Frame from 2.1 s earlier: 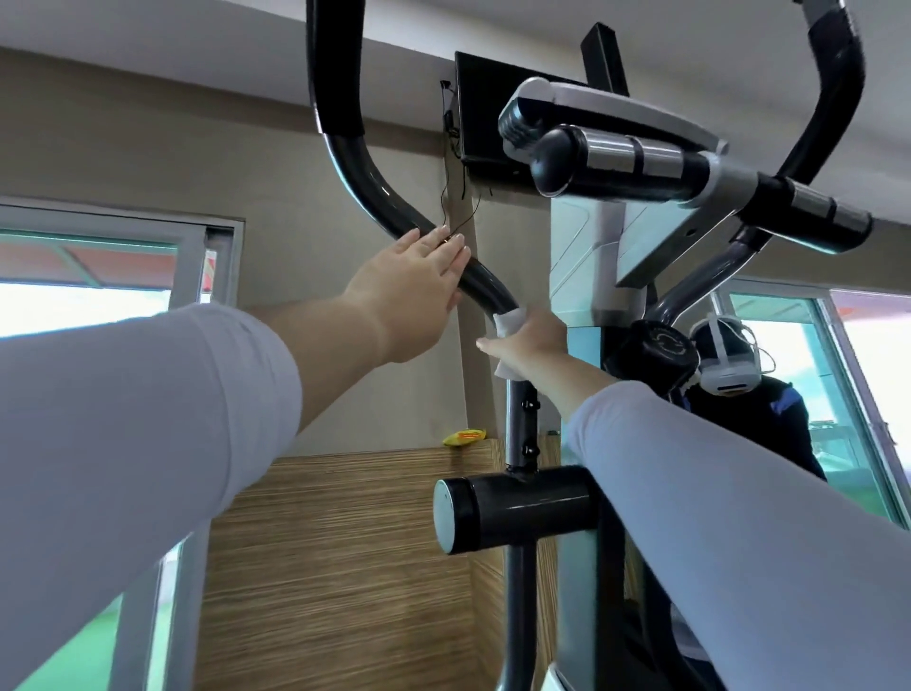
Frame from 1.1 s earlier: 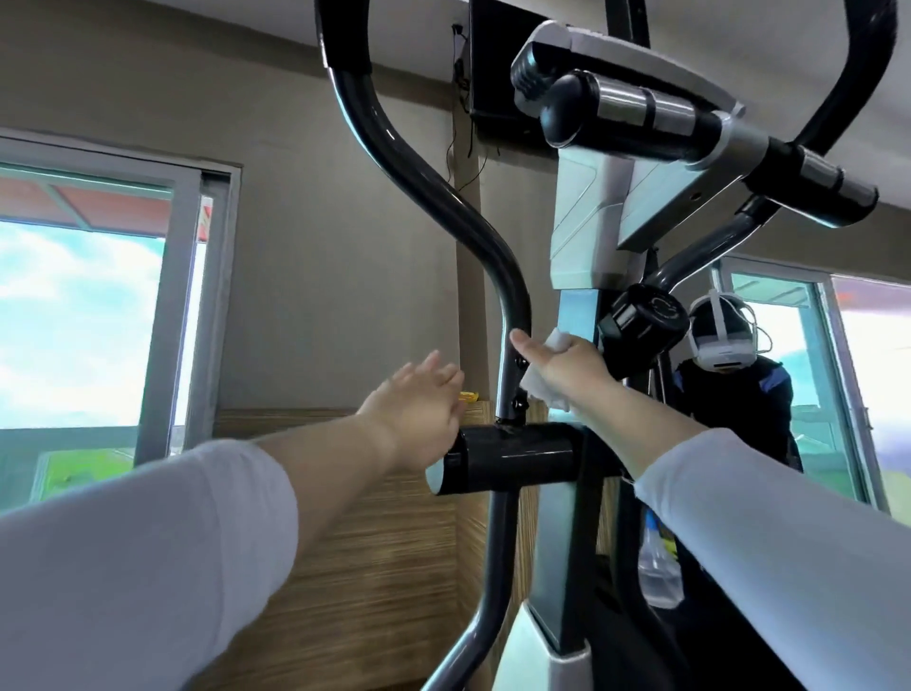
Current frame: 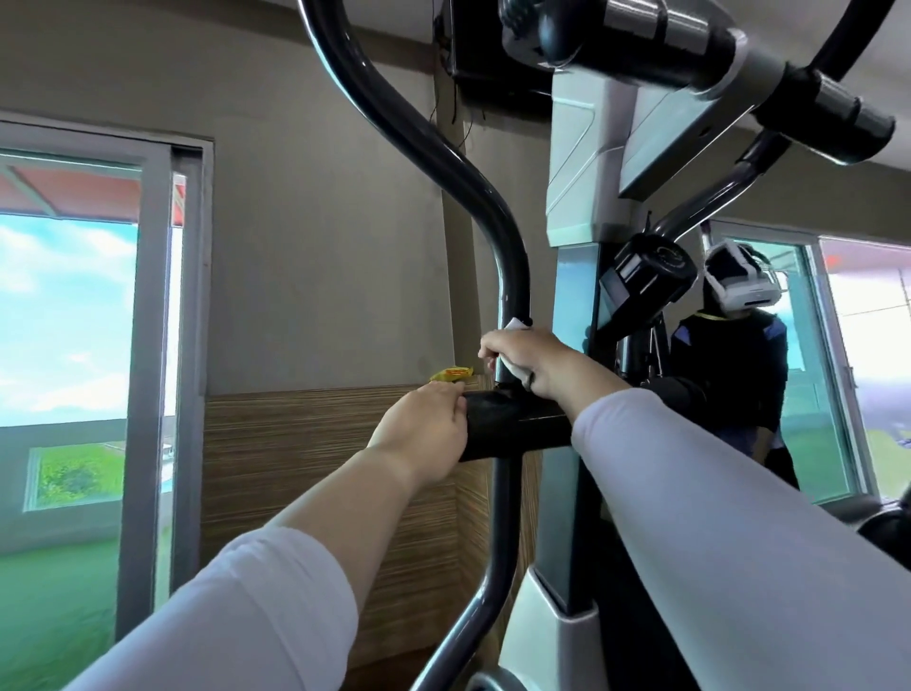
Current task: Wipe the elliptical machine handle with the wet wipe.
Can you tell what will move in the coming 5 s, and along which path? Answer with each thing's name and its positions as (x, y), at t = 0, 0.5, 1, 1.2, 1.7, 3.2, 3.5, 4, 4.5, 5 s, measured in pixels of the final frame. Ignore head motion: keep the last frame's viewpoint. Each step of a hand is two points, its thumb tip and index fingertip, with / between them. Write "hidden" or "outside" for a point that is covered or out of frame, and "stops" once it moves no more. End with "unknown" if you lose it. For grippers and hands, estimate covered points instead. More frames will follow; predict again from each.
white wet wipe: (514, 356) (515, 337) (537, 368) (547, 369) (536, 411) (511, 421) (440, 388) (432, 389) (437, 393) (510, 418)
left hand: (462, 391)/(465, 375) (459, 391)/(467, 394) (460, 393)/(468, 397) (457, 394)/(467, 386) (458, 393)/(468, 386) (442, 400)/(442, 370) (434, 418)/(446, 433) (430, 434)/(451, 433) (428, 438)/(445, 438) (432, 403)/(440, 379)
right hand: (482, 357)/(495, 351) (479, 330)/(503, 344) (510, 402)/(524, 377) (553, 375)/(561, 383) (539, 432)/(538, 422) (492, 448)/(518, 398) (449, 390)/(440, 387) (440, 384)/(430, 395) (450, 407)/(440, 397) (501, 457)/(508, 397)

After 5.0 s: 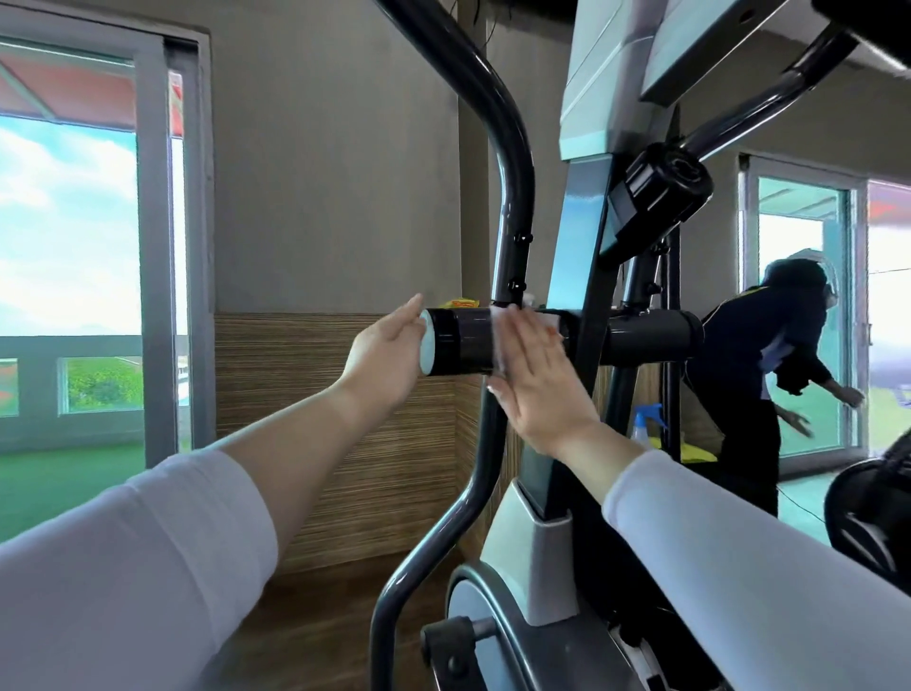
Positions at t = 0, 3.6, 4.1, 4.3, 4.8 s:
white wet wipe: (503, 336) hidden hidden (505, 98) (435, 68)
left hand: (424, 314)/(434, 293) outside outside outside outside

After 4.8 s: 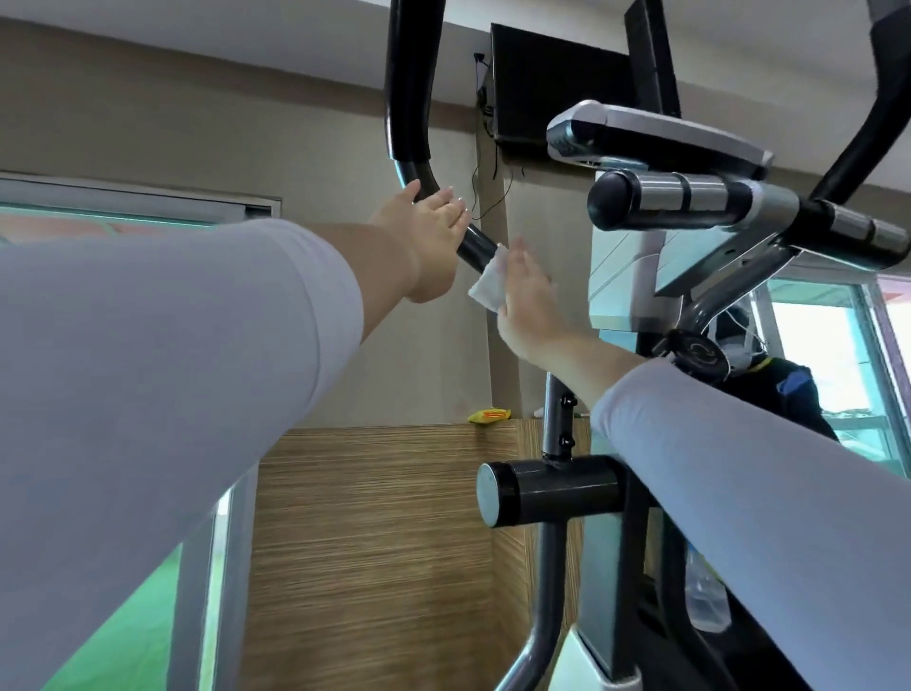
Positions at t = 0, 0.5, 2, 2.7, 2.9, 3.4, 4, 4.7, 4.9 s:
white wet wipe: (491, 282) (485, 266) (548, 355) (561, 331) (565, 320) (499, 448) (270, 437) (82, 191) (81, 179)
left hand: (442, 247)/(468, 196) (440, 242)/(468, 195) (447, 252)/(469, 198) (481, 290)/(495, 234) (482, 299)/(489, 241) (425, 481)/(419, 453) (226, 450)/(233, 447) outside outside
right hand: (507, 302)/(518, 240) (499, 280)/(506, 262) (542, 382)/(556, 372) (553, 341)/(564, 347) (575, 329)/(560, 328) (484, 449)/(508, 467) (251, 432)/(266, 443) (77, 177)/(68, 191) (79, 164)/(66, 180)

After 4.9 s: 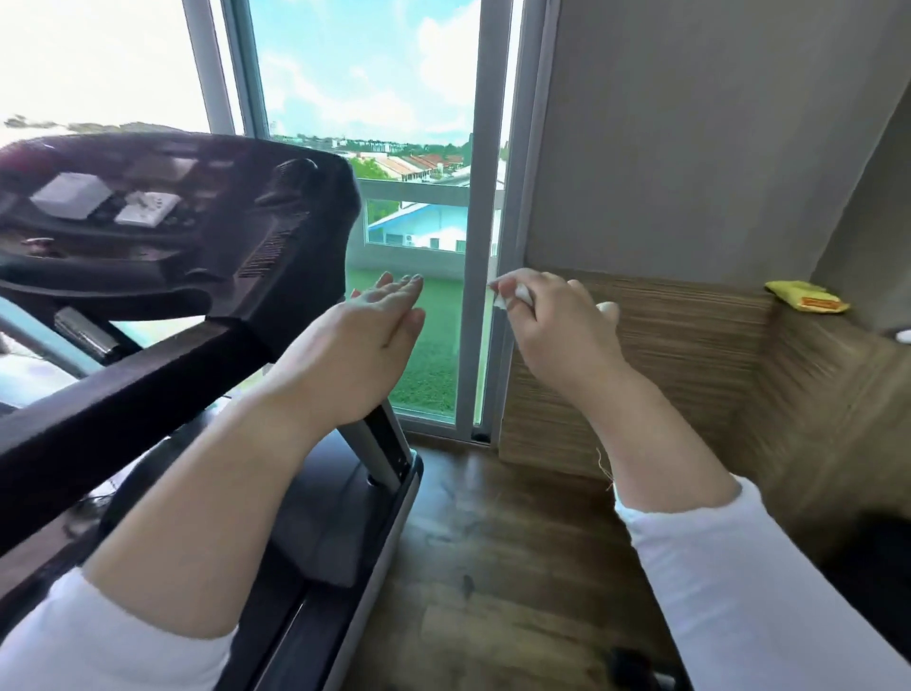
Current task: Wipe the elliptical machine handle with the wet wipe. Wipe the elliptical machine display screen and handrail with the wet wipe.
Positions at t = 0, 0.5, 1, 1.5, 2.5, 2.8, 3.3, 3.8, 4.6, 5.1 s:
white wet wipe: (515, 295) (666, 461) hidden hidden hidden hidden hidden hidden hidden hidden
left hand: (414, 307)/(419, 266) (572, 435)/(583, 382) unknown
right hand: (516, 281)/(493, 282) (675, 443)/(641, 436) unknown

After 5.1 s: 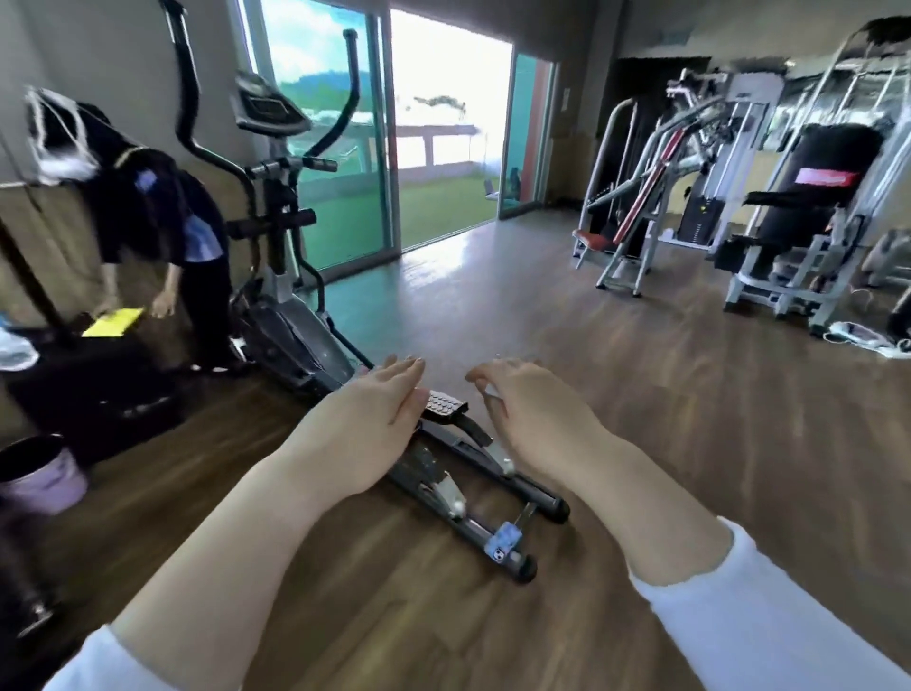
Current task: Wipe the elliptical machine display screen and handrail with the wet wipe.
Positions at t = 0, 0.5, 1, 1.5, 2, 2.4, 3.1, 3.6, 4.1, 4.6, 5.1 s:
white wet wipe: (488, 389) (351, 291) (164, 313) outside outside outside outside outside outside outside outside
left hand: (423, 383)/(426, 345) (312, 295)/(295, 278) (132, 320)/(104, 306) outside outside outside outside outside outside outside outside
right hand: (485, 389)/(467, 376) (349, 281)/(331, 287) (162, 303)/(141, 314) outside outside outside outside outside outside outside outside

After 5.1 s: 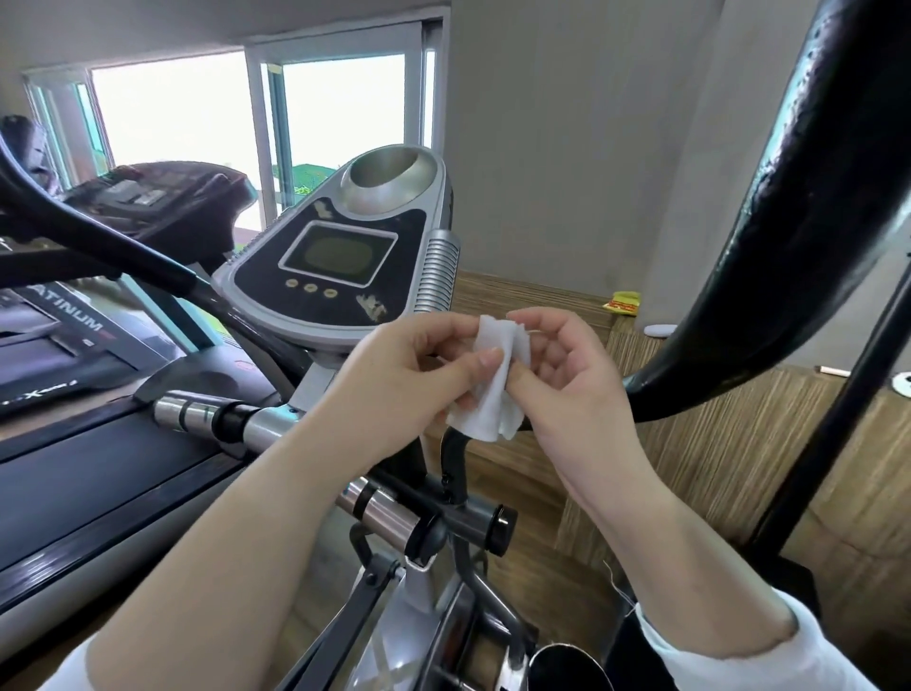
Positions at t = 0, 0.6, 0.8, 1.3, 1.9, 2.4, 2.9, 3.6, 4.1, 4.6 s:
white wet wipe: (492, 379) (487, 395) (511, 400) (574, 418) (585, 421) (573, 413) (539, 428) hidden hidden hidden
left hand: (502, 352)/(511, 341) (454, 310)/(437, 336) (522, 324)/(515, 319) (565, 355)/(580, 362) (577, 432)/(598, 387) (568, 420)/(583, 379) (553, 302)/(565, 273) (464, 291)/(459, 228) (457, 288)/(459, 228) (457, 285)/(459, 228)
right hand: (488, 356)/(505, 323) (512, 367)/(513, 373) (524, 409)/(535, 402) (591, 440)/(600, 441) (597, 432)/(610, 436) (576, 481)/(568, 405) (569, 423)/(544, 380) (496, 420)/(495, 391) (526, 419)/(521, 384) (501, 435)/(495, 410)

